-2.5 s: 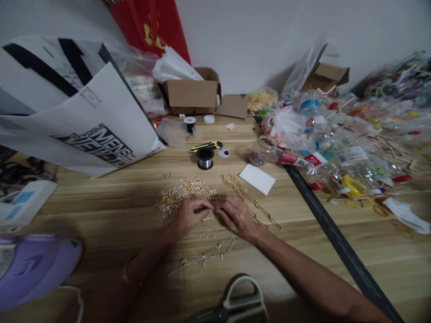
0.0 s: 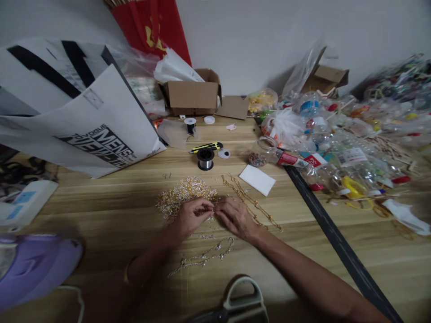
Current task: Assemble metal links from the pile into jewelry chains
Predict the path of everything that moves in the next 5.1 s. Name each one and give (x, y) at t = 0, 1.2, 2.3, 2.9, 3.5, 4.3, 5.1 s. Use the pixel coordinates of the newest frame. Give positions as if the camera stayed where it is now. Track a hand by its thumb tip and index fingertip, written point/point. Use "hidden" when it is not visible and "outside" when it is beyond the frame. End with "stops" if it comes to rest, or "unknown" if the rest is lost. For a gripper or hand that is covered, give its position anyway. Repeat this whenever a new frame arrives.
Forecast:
left hand: (213, 212)/(213, 210) (213, 211)/(214, 213) (212, 211)/(213, 212) (211, 207)/(209, 207) (212, 210)/(211, 210) (197, 194)/(198, 194) (191, 196)/(196, 196)

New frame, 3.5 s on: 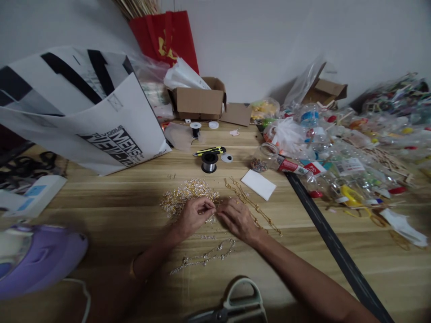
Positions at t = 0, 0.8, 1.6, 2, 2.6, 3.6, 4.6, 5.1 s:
left hand: (215, 210)/(214, 210) (201, 195)/(202, 194) (195, 196)/(199, 197) (190, 191)/(196, 192) (192, 194)/(200, 190) (188, 195)/(196, 196) (194, 191)/(196, 193) (195, 191)/(195, 193)

